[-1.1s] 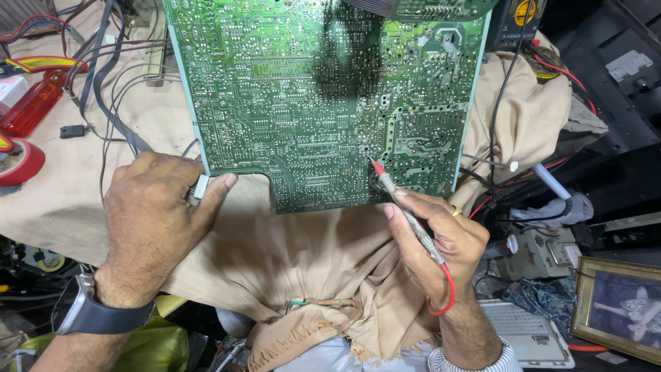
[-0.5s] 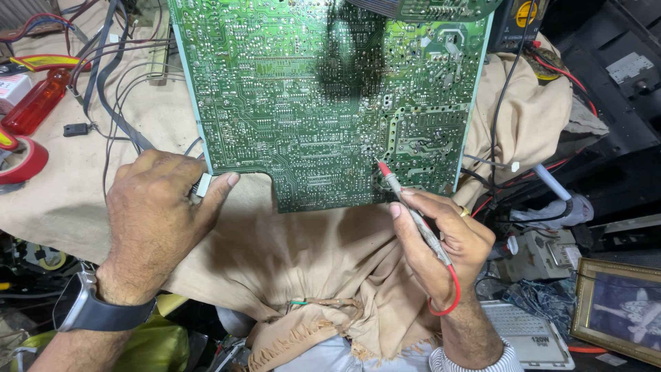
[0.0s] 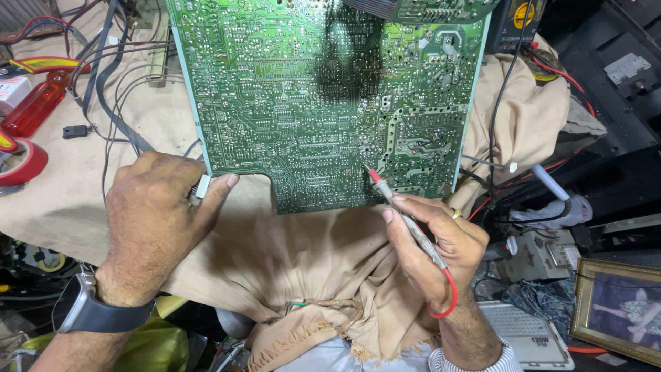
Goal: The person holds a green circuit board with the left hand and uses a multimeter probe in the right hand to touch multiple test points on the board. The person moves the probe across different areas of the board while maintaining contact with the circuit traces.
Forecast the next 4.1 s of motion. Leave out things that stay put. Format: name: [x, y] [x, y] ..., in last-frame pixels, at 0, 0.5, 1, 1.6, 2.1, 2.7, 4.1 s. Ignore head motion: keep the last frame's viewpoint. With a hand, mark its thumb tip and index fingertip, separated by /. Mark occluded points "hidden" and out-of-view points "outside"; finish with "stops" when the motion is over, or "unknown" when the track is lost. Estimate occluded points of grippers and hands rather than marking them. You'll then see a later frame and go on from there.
grey and red multimeter probe: [409, 222] [404, 216] [401, 214] stops
right hand: [391, 217]/[400, 200] [387, 211]/[396, 192] [386, 212]/[394, 192] [386, 211]/[394, 191] [382, 205]/[392, 188] [381, 205]/[391, 188] [384, 198]/[397, 183]

